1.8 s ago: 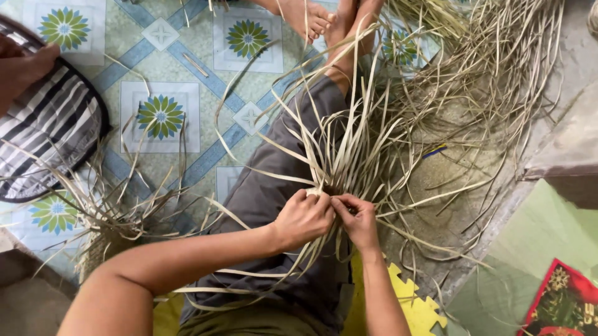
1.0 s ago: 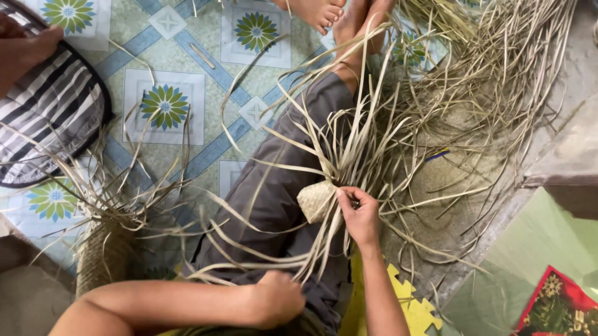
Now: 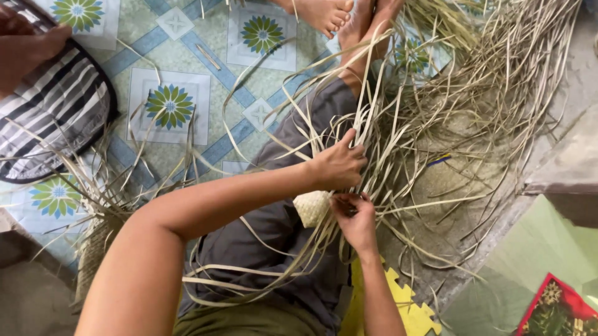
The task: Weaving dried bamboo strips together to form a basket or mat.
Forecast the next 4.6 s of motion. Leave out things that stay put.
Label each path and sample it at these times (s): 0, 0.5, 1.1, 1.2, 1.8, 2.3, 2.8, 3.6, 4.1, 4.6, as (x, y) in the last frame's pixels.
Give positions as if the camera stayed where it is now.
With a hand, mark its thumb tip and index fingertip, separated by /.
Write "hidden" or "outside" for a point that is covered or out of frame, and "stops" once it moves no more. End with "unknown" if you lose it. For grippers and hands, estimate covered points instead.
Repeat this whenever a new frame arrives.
left hand: (346, 168)/(343, 173) (331, 187)/(330, 187) (289, 276)/(288, 270) (286, 279)/(283, 276) (309, 210)/(312, 202) (373, 240)/(389, 229) (328, 200)/(329, 197) (332, 198)/(334, 200) (333, 200)/(334, 200) (330, 184)/(324, 191)
right hand: (330, 203)/(334, 202) (335, 199)/(333, 202) (338, 198)/(337, 195) (334, 198)/(337, 196) (334, 196)/(338, 196) (327, 205)/(337, 206) (330, 205)/(336, 200) (339, 210)/(343, 209) (339, 212)/(343, 211) (495, 290)/(498, 294)

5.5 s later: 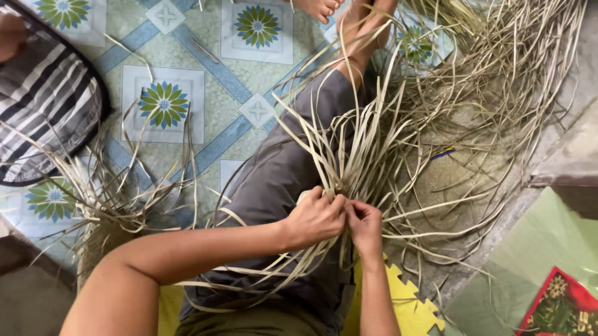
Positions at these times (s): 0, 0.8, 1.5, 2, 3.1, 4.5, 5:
small half-woven bamboo basket with long loose strips: (320, 199) (323, 204) (317, 213) (316, 206) (322, 191) (427, 116) (334, 93)
left hand: (335, 208)/(335, 210) (332, 218)/(325, 222) (328, 202)/(324, 202) (318, 214)/(319, 208) (339, 214)/(345, 181) (434, 123)/(477, 70) unknown
right hand: (343, 203)/(337, 204) (338, 208)/(333, 208) (332, 207)/(328, 212) (326, 208)/(326, 211) (315, 197)/(324, 187) (477, 122)/(494, 100) (364, 75)/(365, 75)

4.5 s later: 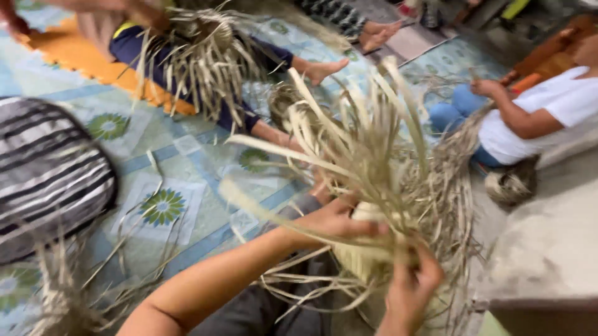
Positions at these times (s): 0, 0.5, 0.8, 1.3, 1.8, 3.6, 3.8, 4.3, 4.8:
small half-woven bamboo basket with long loose strips: (364, 238) (309, 231) (288, 250) (296, 307) (285, 322) stops
right hand: (392, 243)/(397, 231) (329, 221)/(329, 221) (305, 229)/(305, 229) (303, 303)/(304, 300) (296, 328)/(310, 326) unknown

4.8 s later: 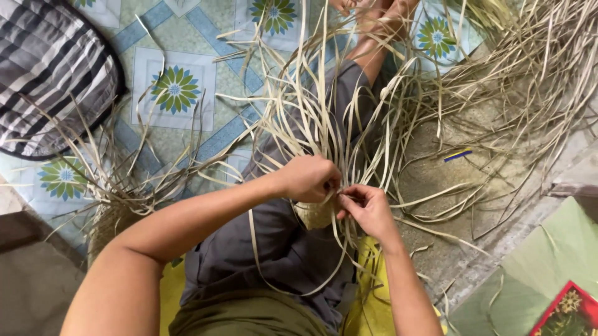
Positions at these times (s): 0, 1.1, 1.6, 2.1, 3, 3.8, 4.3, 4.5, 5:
left hand: (330, 193)/(331, 193) (333, 193)/(324, 191) (341, 203)/(335, 199) (336, 208)/(327, 212) (322, 187)/(320, 188) (327, 213)/(329, 215) (323, 197)/(317, 194) (331, 199)/(323, 195) (358, 202)/(395, 154)

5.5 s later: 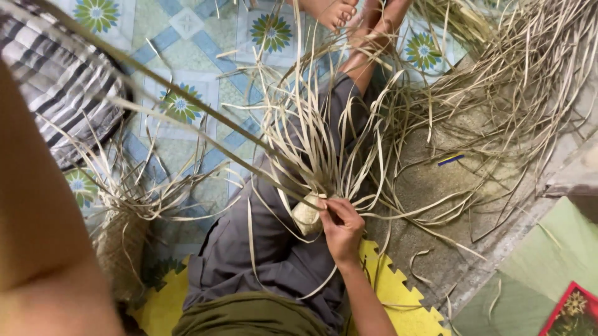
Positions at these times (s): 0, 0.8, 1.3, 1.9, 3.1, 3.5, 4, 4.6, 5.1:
right hand: (318, 204)/(319, 201) (330, 210)/(334, 205) (340, 204)/(340, 203) (593, 289)/(595, 286) (325, 217)/(326, 213) (325, 212)/(327, 208) (327, 212)/(329, 208) (332, 206)/(328, 206) (333, 206)/(330, 206)

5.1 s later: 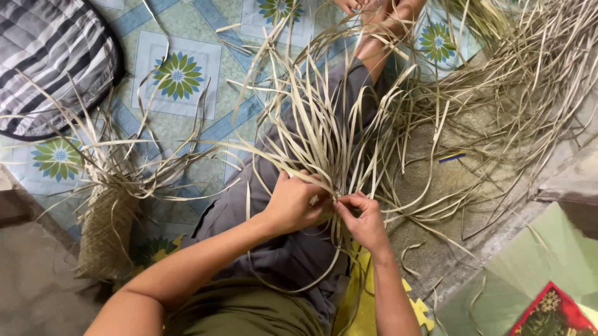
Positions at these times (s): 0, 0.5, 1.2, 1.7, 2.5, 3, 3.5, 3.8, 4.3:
left hand: (327, 207)/(323, 203) (328, 213)/(327, 216) (331, 191)/(325, 196) (306, 140)/(315, 122) (330, 194)/(322, 189) (328, 198)/(326, 193) (334, 220)/(331, 221) (388, 216)/(417, 222) (455, 119)/(484, 103)
right hand: (333, 203)/(331, 203) (334, 203)/(330, 205) (331, 209)/(332, 204) (326, 204)/(328, 203) (328, 204)/(329, 200) (329, 205)/(329, 205) (327, 211)/(329, 212) stops

